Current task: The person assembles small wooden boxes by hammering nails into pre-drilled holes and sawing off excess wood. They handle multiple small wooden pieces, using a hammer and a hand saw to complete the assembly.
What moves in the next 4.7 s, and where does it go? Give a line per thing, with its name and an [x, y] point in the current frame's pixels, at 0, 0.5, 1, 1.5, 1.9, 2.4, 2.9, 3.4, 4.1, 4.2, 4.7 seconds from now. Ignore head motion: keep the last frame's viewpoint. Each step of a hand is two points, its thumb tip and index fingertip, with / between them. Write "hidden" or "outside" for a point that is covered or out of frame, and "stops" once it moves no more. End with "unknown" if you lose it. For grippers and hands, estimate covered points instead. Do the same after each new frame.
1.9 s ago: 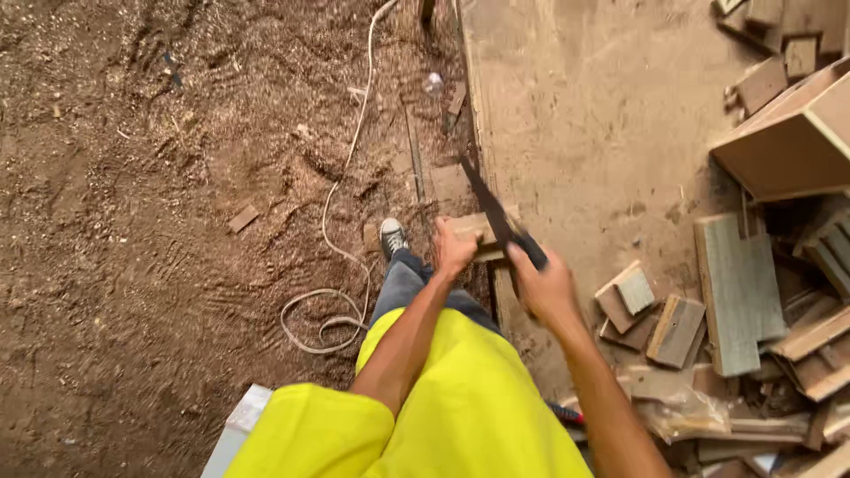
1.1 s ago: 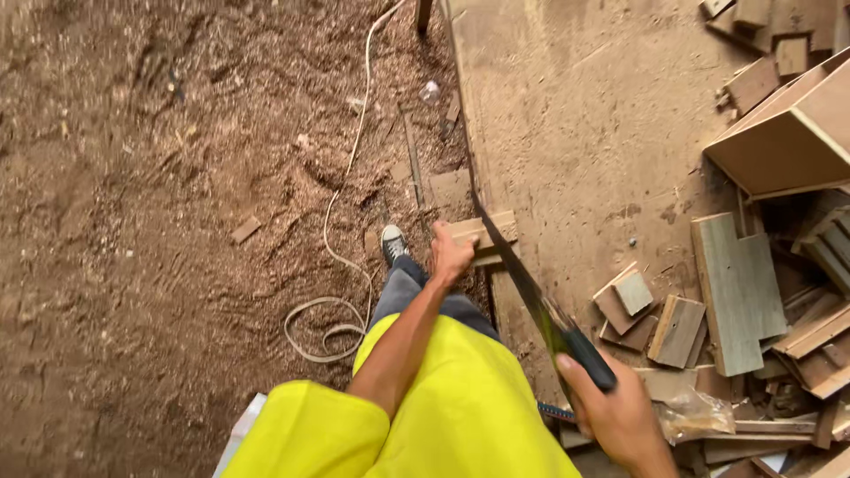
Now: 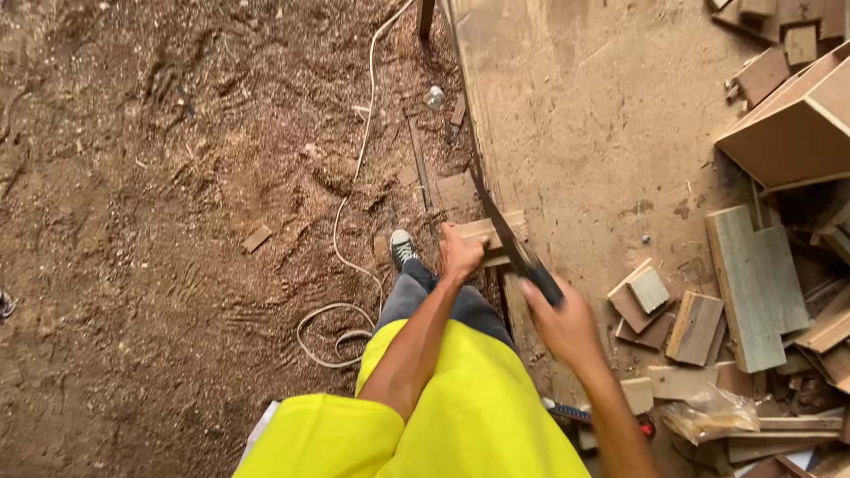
hand saw with black and orange handle: [509, 243] [494, 212] [498, 209] [521, 252] [560, 296] [505, 230] [497, 208] [509, 227] [493, 213] [499, 222] [540, 258]
right hand: [531, 293]/[533, 299] [508, 247]/[519, 258] [516, 243]/[523, 253] [544, 292]/[549, 299] [583, 349]/[586, 343] [521, 273]/[525, 278] [510, 249]/[521, 265] [530, 268]/[538, 284] [504, 239]/[512, 254] [511, 251]/[522, 269] [558, 282]/[587, 312]

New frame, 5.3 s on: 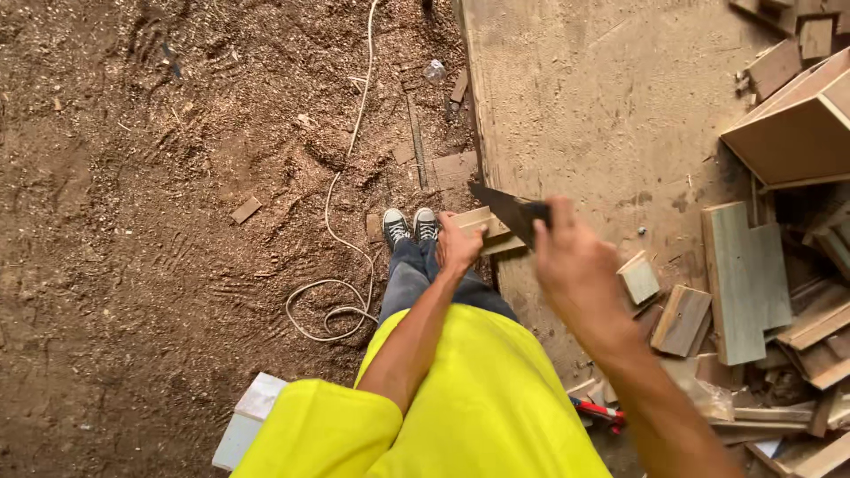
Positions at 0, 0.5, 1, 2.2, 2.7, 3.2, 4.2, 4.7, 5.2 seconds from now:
hand saw with black and orange handle: [513, 214] [546, 223] [557, 220] [563, 230] [533, 217] [503, 200] [550, 226] [506, 206] [491, 198]
right hand: [541, 226]/[552, 209] [570, 221]/[584, 201] [591, 231]/[603, 210] [592, 229]/[606, 211] [570, 207]/[583, 194] [521, 208]/[532, 196] [581, 242]/[591, 219] [526, 200]/[541, 182] [515, 207]/[523, 191]

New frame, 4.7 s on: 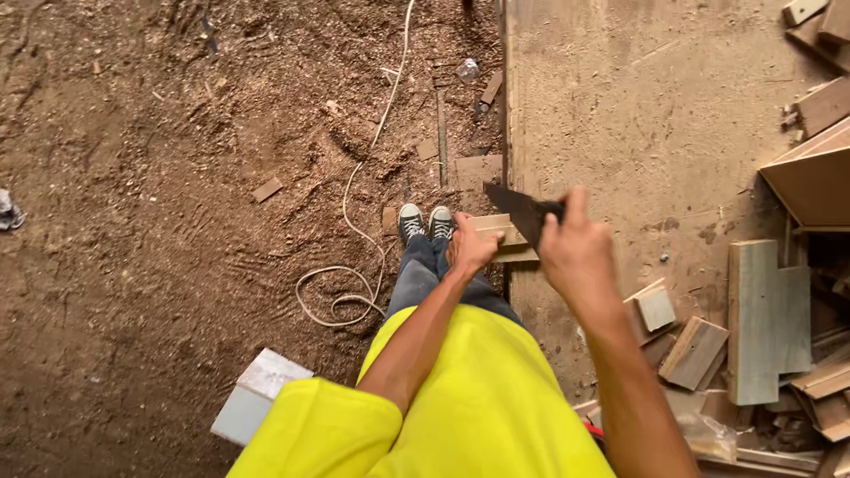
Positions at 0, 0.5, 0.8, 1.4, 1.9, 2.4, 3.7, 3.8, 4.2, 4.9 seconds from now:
hand saw with black and orange handle: [526, 215] [513, 205] [588, 243] [572, 261] [516, 194] [554, 216] [540, 226] [518, 204] [525, 211] [553, 226]
right hand: [547, 211]/[564, 195] [535, 217]/[545, 202] [625, 227]/[641, 204] [598, 260]/[613, 250] [534, 213]/[544, 201] [593, 225]/[605, 208] [558, 225]/[576, 205] [542, 205]/[559, 187] [552, 210]/[565, 184] [592, 199]/[607, 176]

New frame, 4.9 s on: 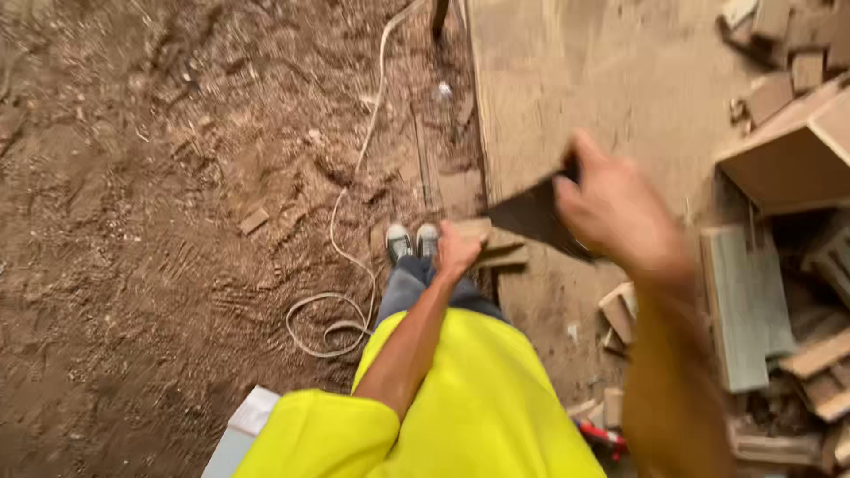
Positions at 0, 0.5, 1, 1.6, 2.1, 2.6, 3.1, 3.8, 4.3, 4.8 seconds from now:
hand saw with black and orange handle: [537, 215] [544, 206] [715, 221] [622, 193] [631, 186] stops
small pale wooden block: [478, 235] [489, 223] [484, 215] [530, 215] [508, 227] [510, 229] [592, 285] [565, 262] [492, 225] [492, 207]
red claw hammer: [596, 433] [596, 433] [596, 433] [596, 433] [628, 425] [649, 414] [709, 378] [714, 308] [564, 219] [555, 187]
left hand: [488, 229]/[452, 215] [492, 225]/[455, 211] [481, 215]/[448, 202] [507, 210]/[492, 188] [497, 230]/[479, 217] [495, 230]/[480, 217] [573, 278]/[561, 250] [555, 258]/[547, 241] [490, 225]/[463, 213] [490, 212]/[461, 201]
right hand: [567, 179]/[578, 158] [578, 180]/[589, 161] [813, 237]/[834, 217] [622, 277]/[641, 276] [557, 382]/[559, 405] [630, 385]/[624, 388] [645, 360]/[638, 360] [589, 318]/[590, 321] [543, 255]/[544, 256] [543, 231]/[548, 229]

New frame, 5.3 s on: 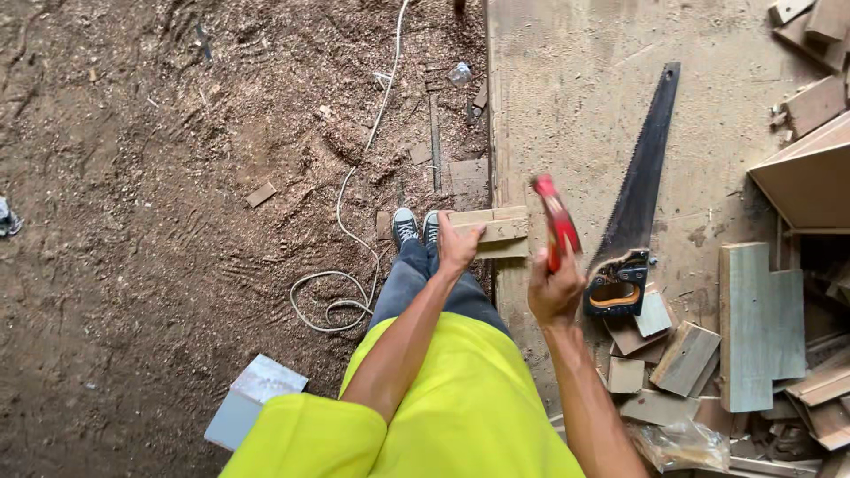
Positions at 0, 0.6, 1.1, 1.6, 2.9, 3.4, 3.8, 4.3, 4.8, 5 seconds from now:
small pale wooden block: [487, 226] [480, 224] [482, 220] [499, 229] [462, 222] [421, 206] [421, 206] [421, 206] [437, 180] [447, 171]
red claw hammer: [556, 232] [522, 243] [523, 241] [556, 222] [544, 261] [547, 265] [554, 264] stops
left hand: [482, 222]/[454, 209] [483, 216]/[454, 206] [479, 224]/[452, 213] [493, 226]/[467, 205] [484, 271]/[497, 242] [491, 274]/[501, 246] [488, 267]/[498, 245] [440, 224]/[450, 221] [438, 167]/[432, 160] [443, 158]/[415, 158]
right hand: [542, 250]/[542, 245] [525, 253]/[530, 253] [523, 265]/[531, 264] [546, 247]/[547, 246] [533, 281]/[539, 288] [536, 286]/[539, 295] [547, 284]/[562, 283] [474, 247]/[483, 233] [460, 185]/[478, 185] [473, 173]/[502, 175]

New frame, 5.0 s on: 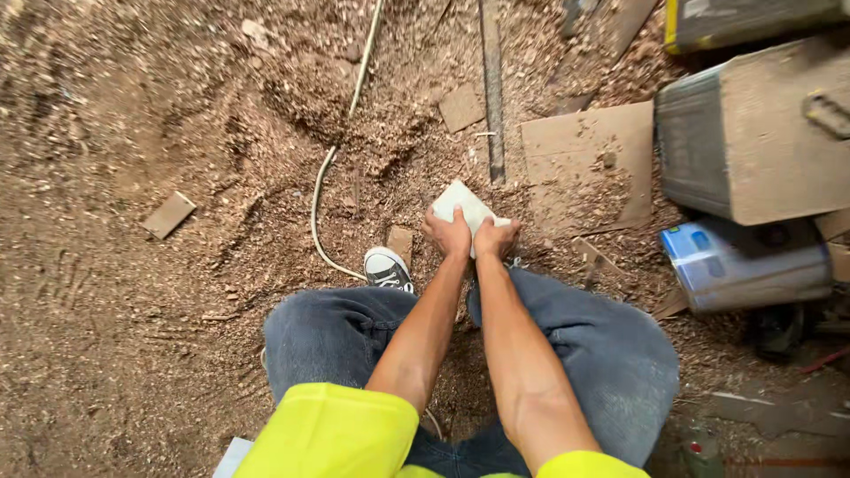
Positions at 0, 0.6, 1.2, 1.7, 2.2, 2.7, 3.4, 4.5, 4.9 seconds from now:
small pale wooden block: [465, 212] [476, 184] [500, 209] [518, 232] [507, 237] [520, 234] [543, 225] [546, 215] [538, 236]
red claw hammer: [582, 322] [582, 322] [582, 322] [587, 293] [595, 288] [593, 291] [592, 277] [588, 292] [604, 315]
left hand: [459, 209]/[432, 209] [478, 176]/[456, 164] [503, 208]/[480, 177] [531, 250]/[518, 215] [516, 253]/[494, 242] [527, 218]/[513, 197] [553, 265]/[572, 221] [554, 257]/[561, 214] [559, 238]/[547, 187]
right hand: [490, 220]/[519, 220] [504, 204]/[506, 204] [533, 231]/[530, 227] [583, 307]/[599, 299] [589, 306]/[602, 299] [584, 306]/[599, 298] [590, 296]/[592, 287] [586, 314]/[591, 307] [627, 338]/[644, 333]

